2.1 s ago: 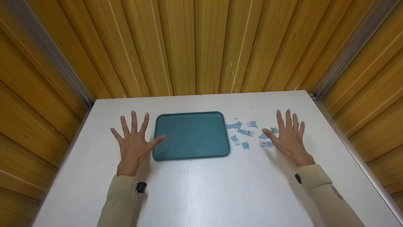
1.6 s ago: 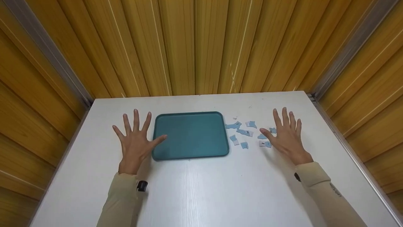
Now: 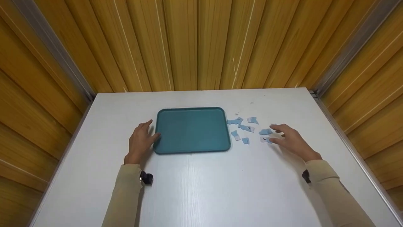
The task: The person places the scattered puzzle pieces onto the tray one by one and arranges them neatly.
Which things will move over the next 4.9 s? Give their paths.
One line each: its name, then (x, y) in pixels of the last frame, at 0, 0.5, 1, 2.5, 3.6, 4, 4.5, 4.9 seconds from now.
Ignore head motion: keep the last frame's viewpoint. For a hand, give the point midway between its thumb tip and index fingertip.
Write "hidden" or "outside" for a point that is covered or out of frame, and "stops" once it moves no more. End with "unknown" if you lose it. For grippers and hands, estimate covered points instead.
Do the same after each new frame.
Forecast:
right hand: (273, 136) (273, 140) (272, 142) stops

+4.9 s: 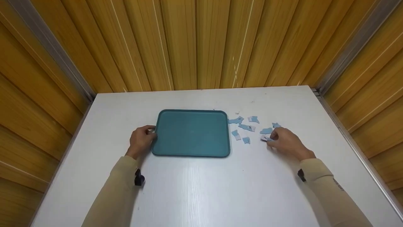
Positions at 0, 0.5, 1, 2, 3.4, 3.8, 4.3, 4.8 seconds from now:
blue and white puzzle piece with dark mark: (266, 139) (261, 138) (254, 135) (240, 134) (241, 137) (239, 135) (239, 131) (236, 130)
right hand: (273, 143) (268, 142) (259, 139) (245, 137) (245, 141) (245, 138) (243, 134) (242, 133)

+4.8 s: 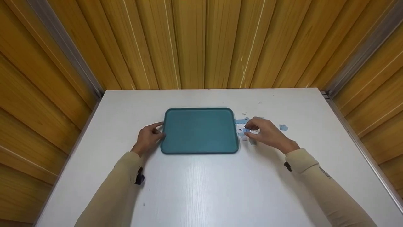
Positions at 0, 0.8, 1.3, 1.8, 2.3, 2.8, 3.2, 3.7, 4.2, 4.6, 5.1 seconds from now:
blue and white puzzle piece with dark mark: (243, 131) (236, 129) (230, 128) (224, 129) (222, 130) (216, 132) (210, 134) (202, 136) (197, 138) (193, 139) (186, 142)
right hand: (249, 134) (242, 133) (236, 131) (230, 133) (227, 134) (221, 136) (215, 138) (208, 140) (202, 141) (197, 142) (191, 145)

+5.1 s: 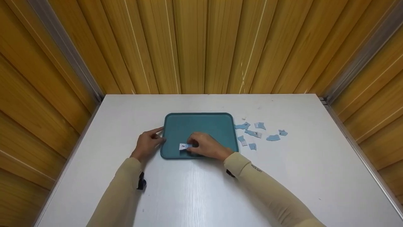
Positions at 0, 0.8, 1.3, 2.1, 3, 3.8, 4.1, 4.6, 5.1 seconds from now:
blue and white puzzle piece with dark mark: (186, 146) (177, 150) stops
right hand: (190, 149) (182, 152) (180, 152) (185, 148) (197, 140) (216, 136) (226, 137) (241, 137) (252, 139)

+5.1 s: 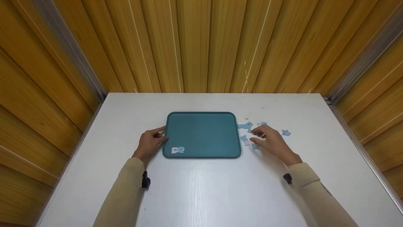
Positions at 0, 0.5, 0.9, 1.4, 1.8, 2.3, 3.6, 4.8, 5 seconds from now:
right hand: (255, 138) (259, 143) (261, 146) stops

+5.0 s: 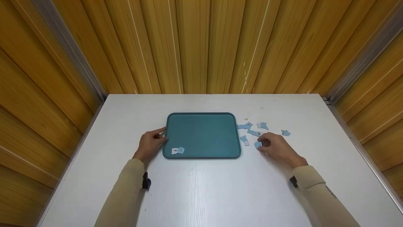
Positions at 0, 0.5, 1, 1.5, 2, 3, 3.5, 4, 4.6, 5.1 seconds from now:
small light blue puzzle piece: (258, 144) (250, 138) (238, 136) (221, 138) (205, 144) (192, 150) stops
right hand: (262, 147) (254, 142) (241, 140) (224, 141) (208, 147) (195, 153) (199, 150) (220, 139) (244, 137) (251, 141)

